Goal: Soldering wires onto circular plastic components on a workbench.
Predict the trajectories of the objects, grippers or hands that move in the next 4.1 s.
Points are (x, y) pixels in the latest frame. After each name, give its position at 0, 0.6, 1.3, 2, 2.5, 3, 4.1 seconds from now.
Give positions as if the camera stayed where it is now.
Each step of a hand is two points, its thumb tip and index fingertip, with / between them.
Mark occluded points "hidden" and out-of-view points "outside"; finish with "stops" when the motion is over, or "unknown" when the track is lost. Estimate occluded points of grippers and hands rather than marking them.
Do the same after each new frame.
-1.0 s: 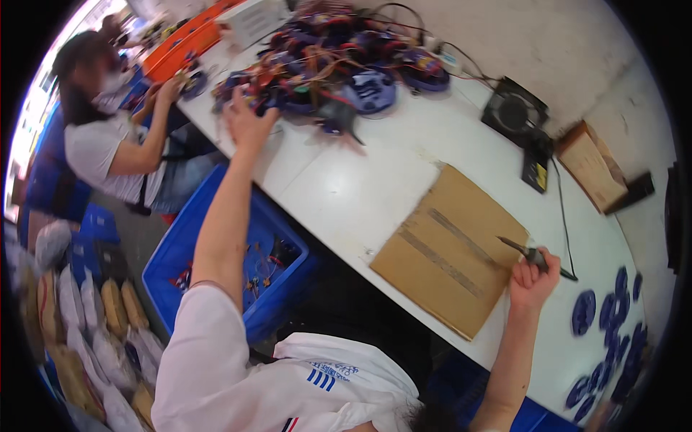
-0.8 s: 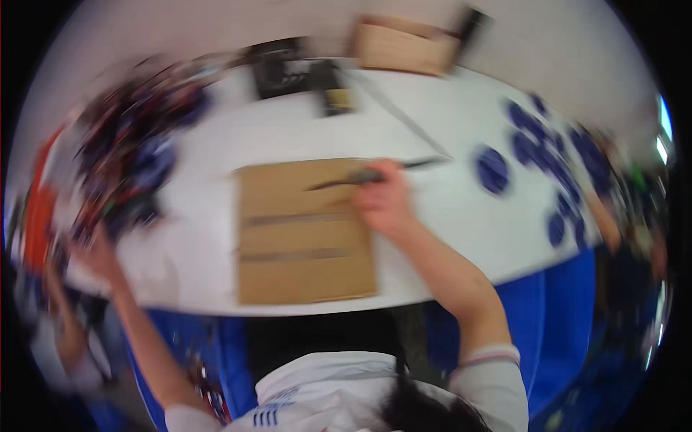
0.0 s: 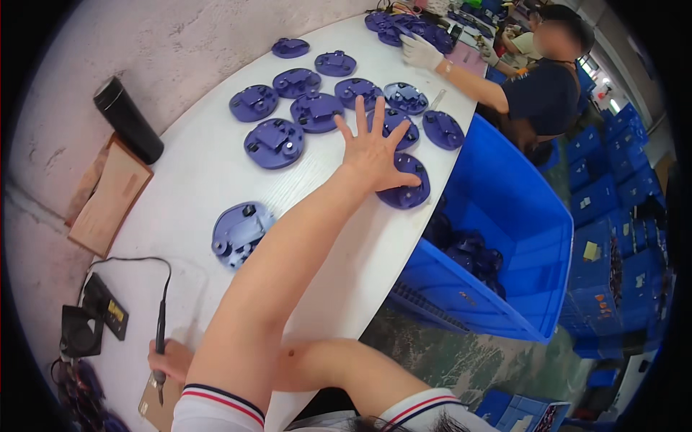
soldering iron: (160, 356) hidden hidden (161, 355) (165, 320) hidden (171, 293)
round purple plastic base: (403, 181) (355, 259) (355, 259) (382, 275) (195, 409) (204, 394) (217, 342)
round purple plastic base: (391, 130) (276, 307) stops
round purple plastic base: (274, 143) (260, 138) (179, 254) (179, 254) (179, 254) (179, 254) hidden
round purple plastic base: (317, 111) (317, 111) (286, 170) (235, 258) (235, 258) (235, 258) hidden
round purple plastic base: (253, 103) (253, 103) (223, 155) (161, 188) stops
round purple plastic base: (296, 82) (296, 82) (274, 125) (213, 204) (213, 204) (213, 204) hidden
left hand: (413, 174)/(399, 124) (348, 160)/(323, 132) (294, 178)/(275, 141) (388, 326)/(399, 272) outside/(171, 426) (222, 426)/(172, 416) outside
right hand: (193, 315)/(192, 315) (158, 353)/(153, 346) (151, 359)/(144, 352) (153, 346)/(160, 349) (156, 311)/(157, 317) unknown

